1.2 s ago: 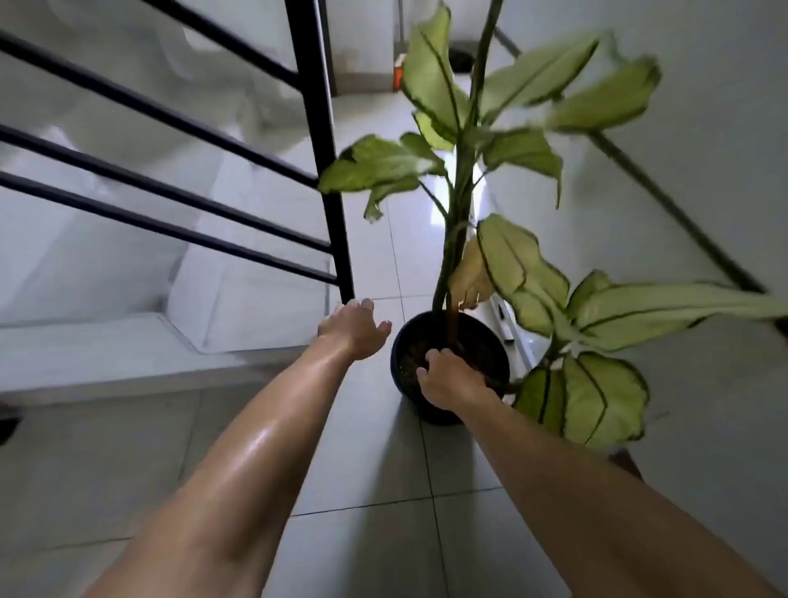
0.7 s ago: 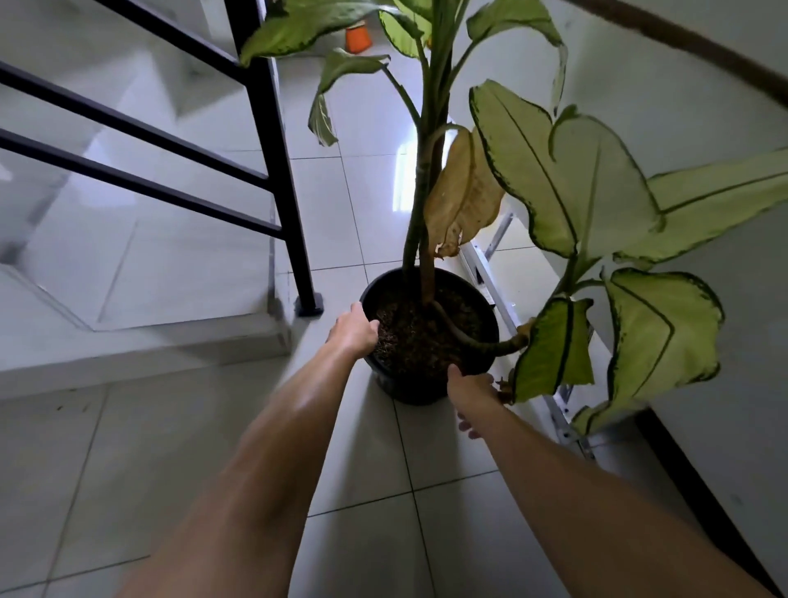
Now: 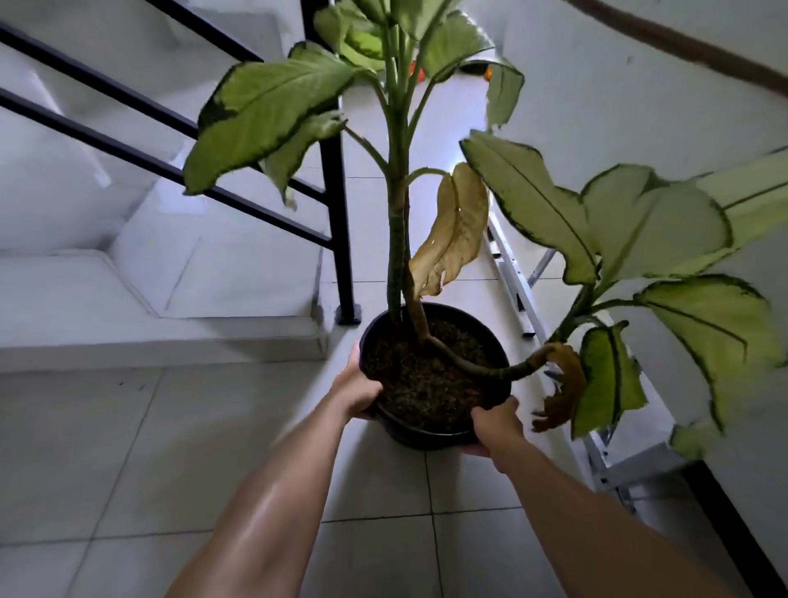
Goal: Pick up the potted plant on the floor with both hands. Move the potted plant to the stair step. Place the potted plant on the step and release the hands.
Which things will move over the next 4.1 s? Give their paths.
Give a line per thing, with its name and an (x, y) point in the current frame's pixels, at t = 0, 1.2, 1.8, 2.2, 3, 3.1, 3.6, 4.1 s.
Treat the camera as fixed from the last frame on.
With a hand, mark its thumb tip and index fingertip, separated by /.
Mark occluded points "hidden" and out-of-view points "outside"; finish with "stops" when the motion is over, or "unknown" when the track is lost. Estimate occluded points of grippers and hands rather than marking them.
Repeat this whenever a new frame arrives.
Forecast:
leafy plant in black pot: (435, 364) (170, 411) outside outside outside outside outside outside
left hand: (370, 390)/(375, 342) (73, 502)/(20, 473) outside outside outside outside outside outside
right hand: (478, 413)/(499, 393) (226, 434)/(247, 405) (4, 462)/(47, 428) outside outside outside outside outside

